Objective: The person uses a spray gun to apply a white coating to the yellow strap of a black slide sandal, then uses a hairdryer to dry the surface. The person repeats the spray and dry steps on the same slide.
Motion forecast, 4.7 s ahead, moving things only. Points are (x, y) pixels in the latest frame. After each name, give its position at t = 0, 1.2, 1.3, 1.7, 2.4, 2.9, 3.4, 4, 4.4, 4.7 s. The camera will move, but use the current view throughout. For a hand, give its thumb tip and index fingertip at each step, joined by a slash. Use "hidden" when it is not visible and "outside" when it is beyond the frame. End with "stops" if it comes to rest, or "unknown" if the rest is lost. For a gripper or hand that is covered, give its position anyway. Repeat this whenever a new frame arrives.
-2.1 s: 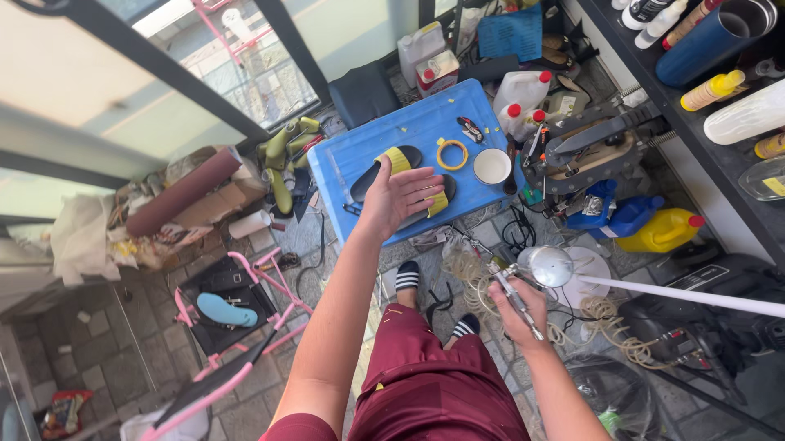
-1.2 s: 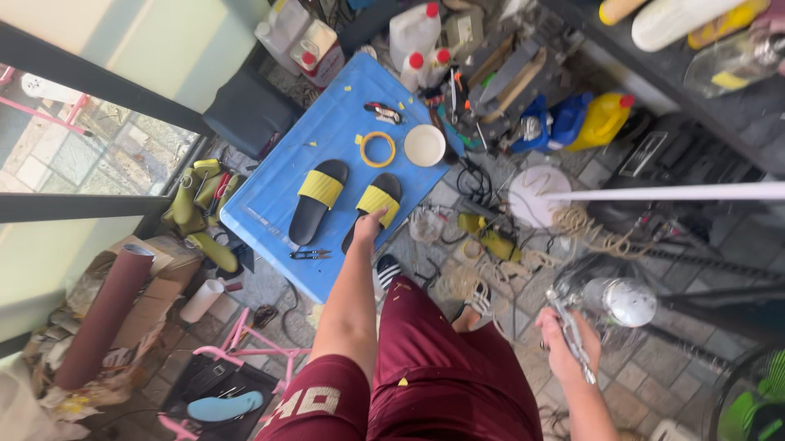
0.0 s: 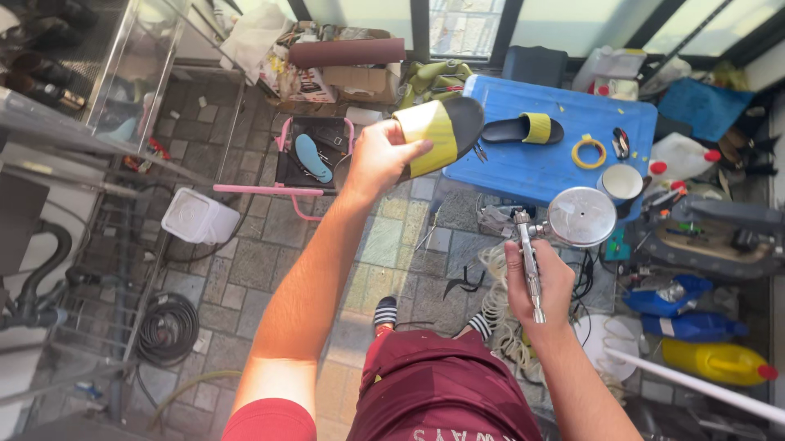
black slide sandal with yellow strap: (420, 141) (414, 134) (414, 134) (413, 143) (413, 140) (408, 136) (411, 133) (405, 142) (400, 142) (386, 142)
silver spray gun with paint cup: (542, 241) (481, 274) (481, 268) (498, 251) (528, 257) (498, 253) (494, 253) (531, 256) (507, 249) (505, 255)
left hand: (428, 146)/(421, 136) (450, 120)/(453, 115) (448, 120)/(451, 117) (446, 123)/(442, 124) (443, 122)/(439, 124) (441, 116)/(437, 119) (442, 116)/(439, 118) (437, 122)/(432, 125) (430, 120)/(425, 124) (427, 115)/(420, 117)
right hand: (510, 244)/(518, 258) (444, 279)/(448, 285) (445, 279)/(445, 285) (460, 263)/(465, 254) (491, 251)/(497, 268) (461, 265)/(466, 259) (459, 265)/(460, 259) (494, 252)/(497, 266) (470, 268)/(473, 264) (470, 268)/(468, 263)

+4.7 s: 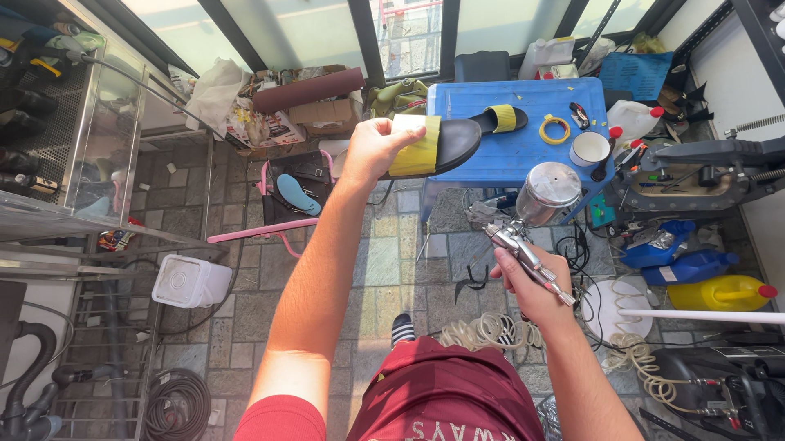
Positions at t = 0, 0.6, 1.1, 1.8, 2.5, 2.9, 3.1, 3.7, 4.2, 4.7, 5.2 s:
black slide sandal with yellow strap: (410, 149) (410, 155) (410, 155) (411, 158) (410, 160) (407, 160) stops
silver spray gun with paint cup: (525, 233) (544, 226) (533, 223) (522, 223) (544, 218) (528, 224) (515, 226) (534, 221) (511, 238) (519, 229) (535, 226)
left hand: (420, 130)/(411, 135) (424, 137)/(411, 141) (424, 138)/(412, 141) (424, 141)/(411, 144) (422, 146)/(411, 146) (419, 145)/(408, 146) (419, 143)/(407, 147) (417, 144)/(405, 153) (415, 143)/(399, 149) (421, 156)/(385, 140) (423, 153)/(391, 143)
right hand: (498, 253)/(493, 251) (513, 242)/(511, 237) (504, 237)/(507, 242) (493, 243)/(490, 238) (512, 229)/(512, 233) (501, 243)/(496, 240) (492, 247)/(486, 246) (501, 228)/(501, 239) (487, 256)/(478, 254) (495, 250)/(485, 250) (502, 237)/(503, 248)

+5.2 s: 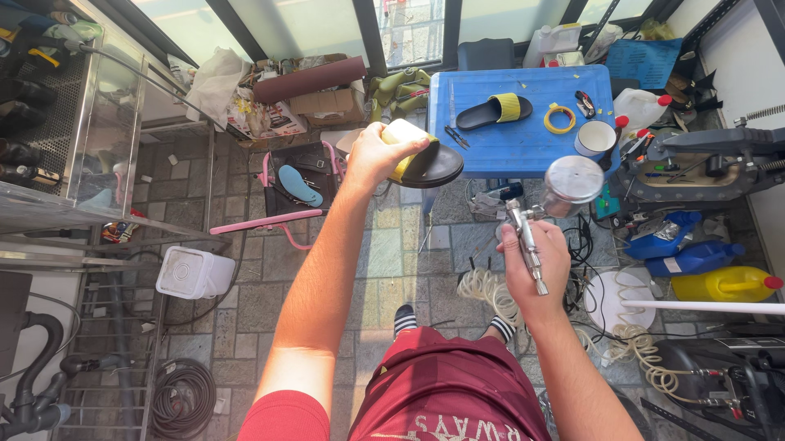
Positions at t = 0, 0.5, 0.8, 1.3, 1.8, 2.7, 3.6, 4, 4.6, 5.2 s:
silver spray gun with paint cup: (538, 219) (514, 224) (504, 230) (531, 222) (537, 231) (496, 246) (511, 229) (499, 236) (500, 232) (487, 246)
left hand: (425, 145)/(393, 134) (424, 143)/(393, 134) (422, 143)/(391, 136) (417, 150)/(397, 141) (431, 166)/(405, 141) (425, 170)/(404, 148) (425, 153)/(390, 143) (420, 147)/(384, 143) (418, 150)/(384, 145) (403, 180)/(390, 155)
right hand: (504, 231)/(505, 242) (488, 243)/(492, 247) (477, 250)/(474, 255) (501, 234)/(499, 245) (508, 245)/(510, 253) (474, 268)/(479, 280) (482, 243)/(486, 253) (473, 253)/(477, 263) (477, 253)/(475, 257) (473, 269)/(476, 275)

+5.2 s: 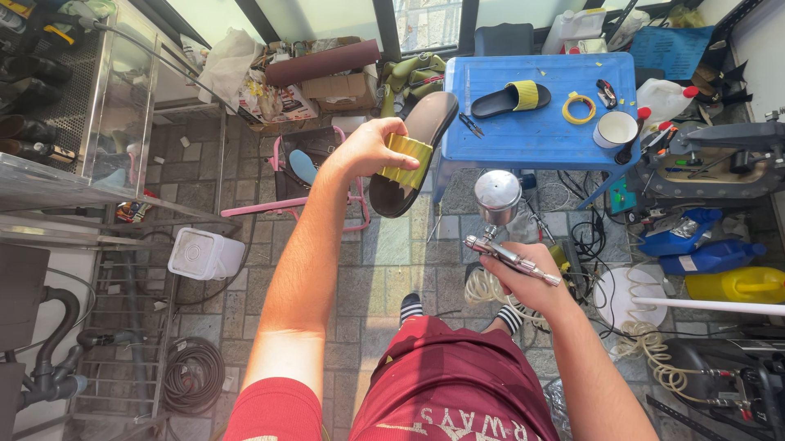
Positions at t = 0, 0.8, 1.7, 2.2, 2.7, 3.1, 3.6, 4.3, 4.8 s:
black slide sandal with yellow strap: (412, 156) (421, 160) (424, 168) (435, 187) (487, 186) (521, 175) (524, 167) (505, 170) (503, 175)
silver spray gun with paint cup: (500, 239) (516, 221) (513, 222) (539, 231) (601, 218) (638, 191) (634, 190) (605, 183) (628, 174)
left hand: (415, 168)/(403, 142) (416, 178)/(410, 148) (417, 192)/(416, 164) (417, 216)/(418, 190) (472, 215)/(471, 191) (510, 203)/(505, 178) (513, 196)/(507, 172) (495, 196)/(488, 174) (494, 200)/(486, 177)
right hand: (485, 262)/(487, 268) (493, 240)/(494, 248) (491, 242)/(490, 244) (510, 236)/(513, 250) (570, 224)/(569, 235) (609, 200)/(618, 215) (614, 209)/(611, 213) (588, 205)/(589, 218) (604, 186)/(607, 201)

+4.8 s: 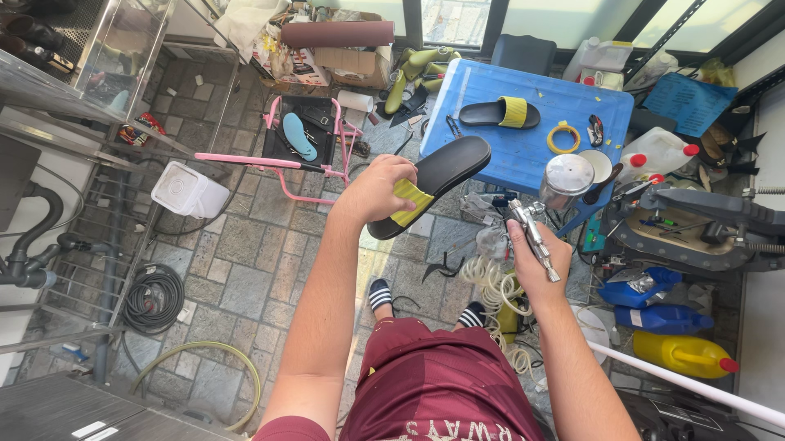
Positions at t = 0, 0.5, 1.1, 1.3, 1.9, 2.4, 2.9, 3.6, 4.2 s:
black slide sandal with yellow strap: (428, 187) (427, 187) (425, 188) (424, 188) (424, 184) (417, 176) (411, 171) (417, 184) (416, 202)
silver spray gun with paint cup: (538, 217) (514, 221) (522, 223) (534, 219) (515, 226) (506, 226) (483, 244) (513, 222) (518, 217)
left hand: (413, 210)/(412, 185) (412, 211)/(412, 186) (411, 212)/(410, 187) (411, 212)/(410, 187) (412, 201)/(408, 178) (407, 178)/(398, 169) (404, 172)/(392, 166) (408, 196)/(395, 181) (401, 223)/(396, 200)
right hand: (512, 223)/(515, 238) (489, 239)/(492, 252) (495, 234)/(500, 251) (507, 229)/(507, 233) (489, 244)/(490, 255) (483, 243)/(487, 248) (467, 270)/(473, 275) (488, 237)/(493, 245) (497, 234)/(497, 239)

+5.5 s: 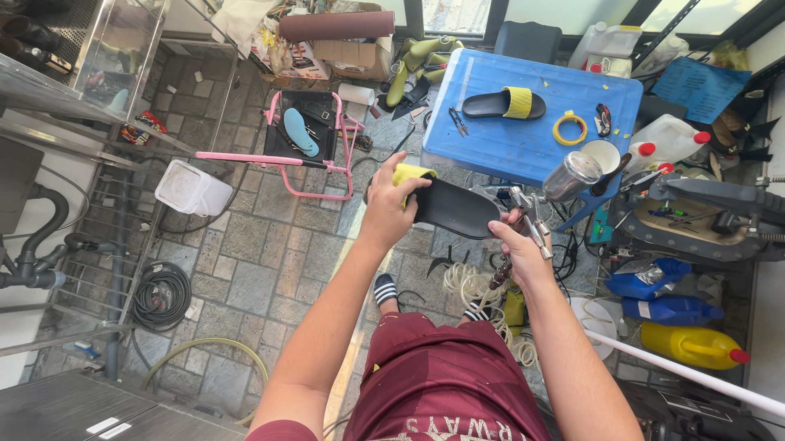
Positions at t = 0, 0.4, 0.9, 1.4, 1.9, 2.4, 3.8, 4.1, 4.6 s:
black slide sandal with yellow strap: (438, 203) (444, 205) (410, 185) (408, 188) stops
silver spray gun with paint cup: (545, 205) (550, 207) (520, 214) (504, 225) (506, 214) (493, 229) (489, 232) (490, 239) (499, 221)
left hand: (416, 201)/(428, 184) (414, 190)/(394, 144) (386, 169)/(400, 135) (387, 169)/(389, 143) (387, 172)/(394, 147) (385, 169)/(390, 146) (389, 169)/(388, 146) (388, 165)/(383, 145) (396, 169)/(382, 147)
right hand: (494, 227)/(510, 219) (498, 229)/(514, 222) (494, 238)/(500, 246) (486, 245)/(494, 257) (483, 234)/(490, 244) (481, 251)/(482, 250) (479, 254)/(484, 257) (478, 268)/(497, 272) (480, 241)/(486, 244)

